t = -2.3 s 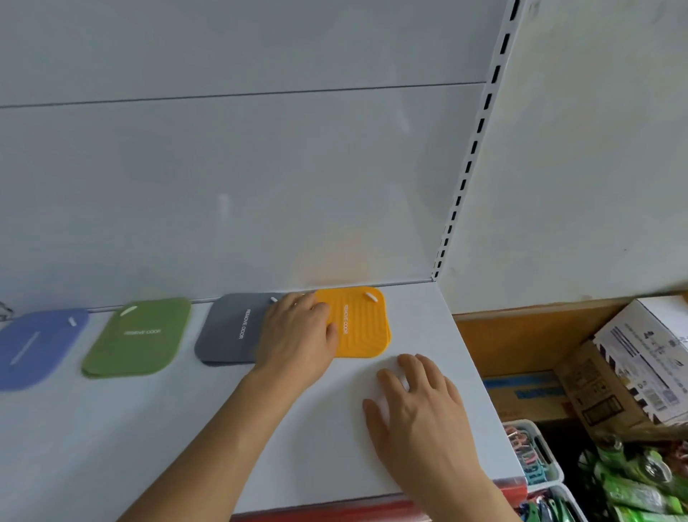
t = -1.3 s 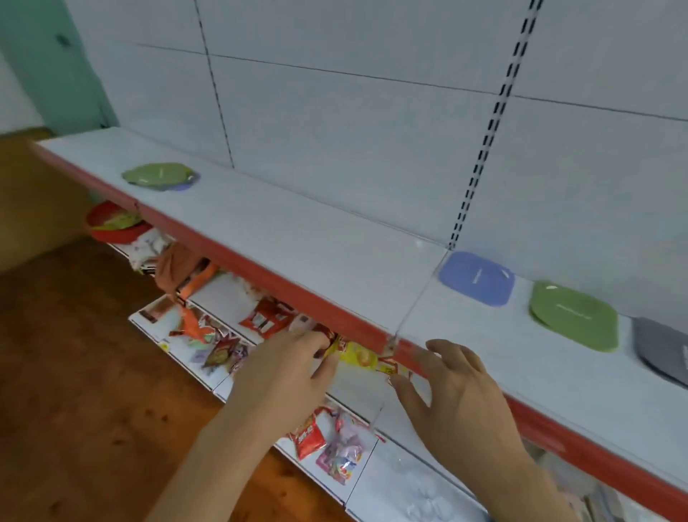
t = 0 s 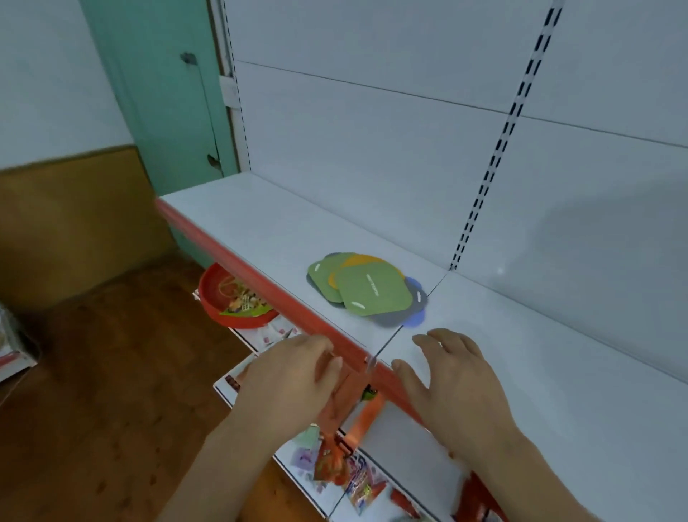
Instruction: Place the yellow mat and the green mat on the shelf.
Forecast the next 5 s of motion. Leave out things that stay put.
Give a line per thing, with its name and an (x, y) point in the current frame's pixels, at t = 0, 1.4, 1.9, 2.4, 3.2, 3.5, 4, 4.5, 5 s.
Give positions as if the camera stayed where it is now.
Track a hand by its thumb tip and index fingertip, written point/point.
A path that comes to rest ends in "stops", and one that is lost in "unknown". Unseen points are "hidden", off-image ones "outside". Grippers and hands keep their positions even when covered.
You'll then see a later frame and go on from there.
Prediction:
yellow square mat: (360, 267) (363, 275) (361, 267) (366, 256) (509, 363) outside outside outside outside
green square mat: (373, 287) (401, 302) (407, 306) (415, 306) (587, 489) outside hidden hidden hidden
left hand: (340, 355)/(335, 355) (366, 276)/(347, 263) (367, 266)/(360, 257) (360, 250)/(372, 244) (501, 345)/(520, 342) outside outside outside outside
right hand: (402, 368)/(420, 354) (421, 321)/(418, 315) (426, 325)/(425, 323) (437, 326)/(432, 313) outside outside unknown

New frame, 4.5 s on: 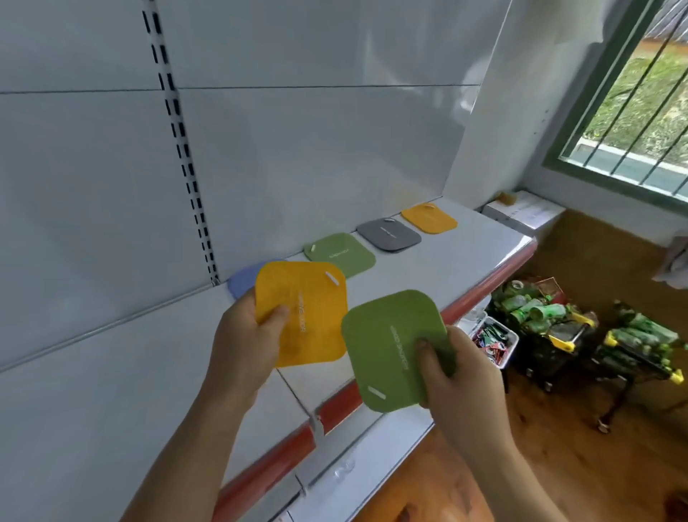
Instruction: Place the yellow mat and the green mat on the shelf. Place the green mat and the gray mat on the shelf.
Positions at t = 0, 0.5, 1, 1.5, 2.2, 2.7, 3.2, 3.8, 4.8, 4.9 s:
yellow square mat: (302, 312) (280, 269) (306, 268) (343, 260) (435, 216) (430, 218) (434, 215) (434, 215) hidden hidden
green square mat: (397, 350) (366, 249) (340, 251) (353, 247) (353, 247) (353, 247) (353, 247) (353, 247) hidden hidden
left hand: (284, 306)/(288, 292) (264, 265)/(258, 252) (285, 276)/(284, 260) (329, 260)/(325, 250) (434, 213)/(422, 209) (420, 218)/(404, 201) (437, 230)/(424, 232) (401, 350)/(364, 356) unknown
right hand: (425, 348)/(419, 357) (384, 252)/(380, 253) (351, 252)/(350, 243) (390, 276)/(388, 269) (474, 245)/(466, 250) (478, 246)/(473, 247) (473, 247)/(464, 248) (418, 329)/(402, 318) outside unknown

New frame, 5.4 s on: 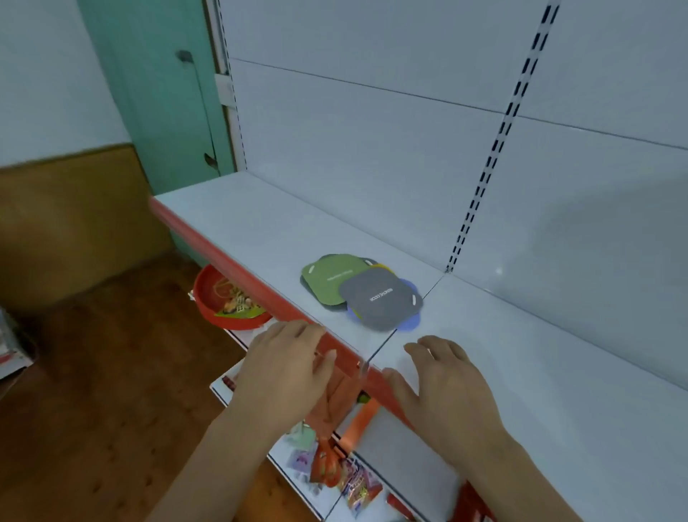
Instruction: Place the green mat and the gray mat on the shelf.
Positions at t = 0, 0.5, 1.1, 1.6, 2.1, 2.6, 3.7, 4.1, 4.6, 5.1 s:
green square mat: (334, 278) (334, 278) (343, 287) (341, 283) (336, 279) (370, 260) outside outside outside outside
gray square mat: (381, 296) (381, 296) (380, 298) (391, 282) (402, 308) (433, 304) hidden hidden hidden hidden
left hand: (330, 356)/(319, 341) (346, 279)/(336, 279) (348, 270)/(343, 263) (340, 264)/(338, 254) (333, 261)/(341, 263) (359, 244)/(371, 235) outside outside outside outside
right hand: (392, 376)/(413, 363) (378, 298)/(394, 301) (402, 310)/(405, 296) (414, 294)/(405, 281) (423, 325)/(419, 315) (449, 321)/(449, 304) unknown

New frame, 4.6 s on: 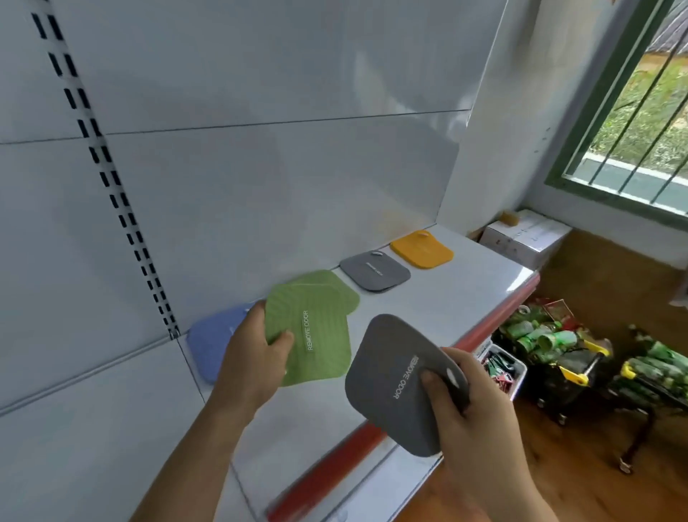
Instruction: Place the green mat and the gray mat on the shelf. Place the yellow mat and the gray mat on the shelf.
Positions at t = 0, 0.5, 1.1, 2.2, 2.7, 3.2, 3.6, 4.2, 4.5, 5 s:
green square mat: (307, 332) (319, 287) (314, 291) stops
gray square mat: (405, 382) (416, 312) (412, 301) (374, 266) stops
left hand: (284, 336)/(288, 312) (306, 297)/(304, 281) (310, 308)/(290, 283) (353, 301)/(337, 309) (324, 369)/(307, 368) outside unknown
right hand: (428, 381)/(421, 364) (429, 307)/(428, 297) (425, 294)/(425, 284) (396, 280)/(396, 257) (371, 344)/(361, 328) outside outside unknown

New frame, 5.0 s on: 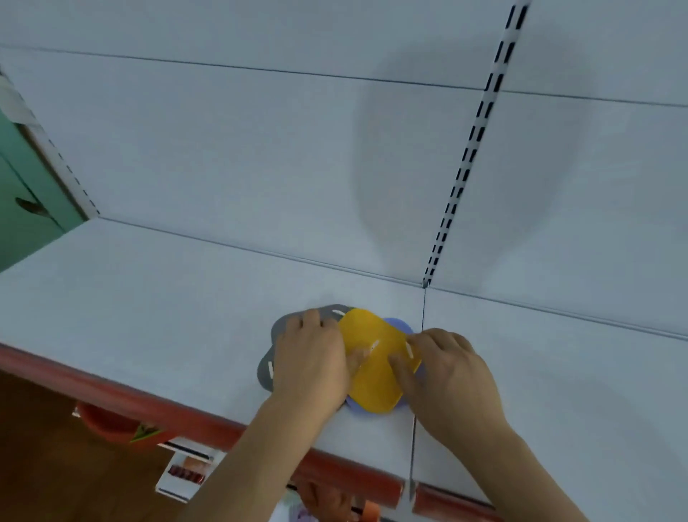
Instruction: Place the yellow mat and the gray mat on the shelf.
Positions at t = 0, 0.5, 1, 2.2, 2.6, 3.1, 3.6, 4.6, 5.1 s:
yellow square mat: (373, 356) (349, 336) (273, 306) (257, 305) (243, 296) (378, 338) outside outside outside
gray square mat: (311, 326) (311, 326) (311, 326) (320, 343) (313, 320) (502, 434) hidden hidden outside
blue square mat: (397, 342) (397, 342) (381, 360) (376, 366) stops
left hand: (366, 346)/(329, 331) (332, 324)/(318, 317) (255, 300)/(262, 290) (239, 300)/(249, 282) (225, 295)/(231, 274) (353, 331)/(364, 309) outside outside outside
right hand: (398, 361)/(412, 359) (414, 361)/(424, 351) (365, 360)/(382, 342) (344, 348)/(366, 339) (350, 327)/(347, 324) (548, 442)/(544, 457) outside unknown

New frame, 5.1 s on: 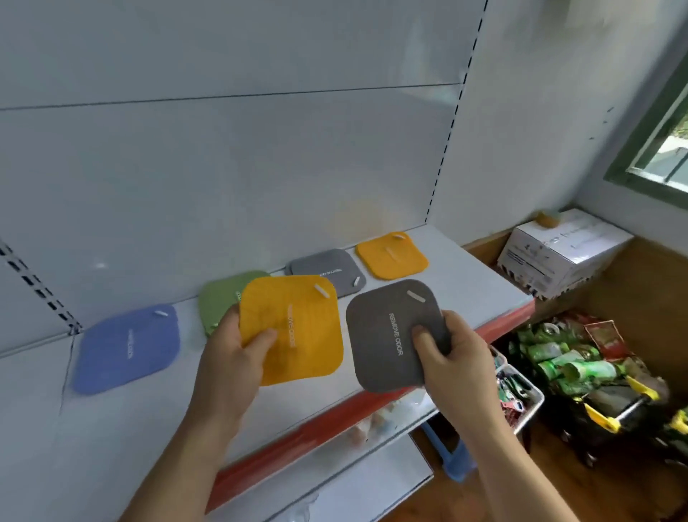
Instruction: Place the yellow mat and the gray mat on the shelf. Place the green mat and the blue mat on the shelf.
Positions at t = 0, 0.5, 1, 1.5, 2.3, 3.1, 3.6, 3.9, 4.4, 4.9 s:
yellow square mat: (291, 327) (268, 286) (285, 266) (384, 246) (395, 252) (395, 252) hidden hidden hidden hidden
gray square mat: (397, 335) (333, 266) (334, 268) (334, 268) (334, 268) (334, 268) hidden hidden hidden hidden
left hand: (272, 329)/(274, 305) (254, 287)/(245, 266) (272, 271)/(255, 253) (376, 250)/(365, 239) (380, 262)/(367, 251) outside outside unknown
right hand: (419, 331)/(423, 344) (348, 260)/(349, 267) (331, 276)/(341, 246) (433, 297)/(429, 295) (438, 298)/(431, 296) (228, 483)/(233, 450) outside unknown

